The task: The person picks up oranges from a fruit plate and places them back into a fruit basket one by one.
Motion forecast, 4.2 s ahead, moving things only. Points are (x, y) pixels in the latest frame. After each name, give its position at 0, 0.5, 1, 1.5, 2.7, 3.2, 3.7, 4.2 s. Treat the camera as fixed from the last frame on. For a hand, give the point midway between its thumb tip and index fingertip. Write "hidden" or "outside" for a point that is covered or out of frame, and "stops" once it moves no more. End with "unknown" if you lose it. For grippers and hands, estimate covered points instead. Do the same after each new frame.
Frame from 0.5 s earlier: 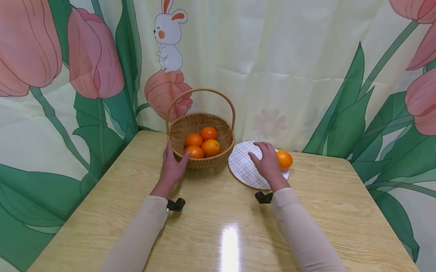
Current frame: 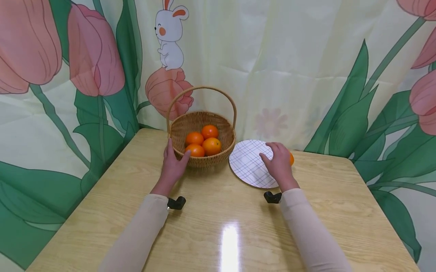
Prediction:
round orange: (285, 159) (285, 159) (283, 158) (282, 158) (266, 154) (258, 150) (248, 145) (240, 140)
right hand: (266, 149) (274, 153) (278, 156) (281, 157) (264, 153) (256, 149) (247, 143) (239, 139)

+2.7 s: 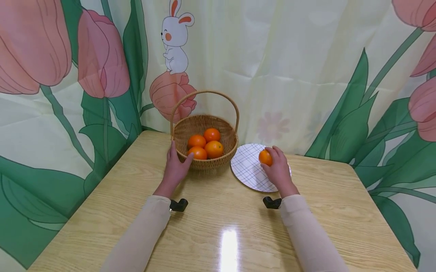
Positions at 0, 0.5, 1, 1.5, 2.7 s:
round orange: (268, 157) (260, 153) (251, 148) (242, 142) (224, 141)
right hand: (266, 156) (258, 153) (249, 146) (241, 142) (222, 141)

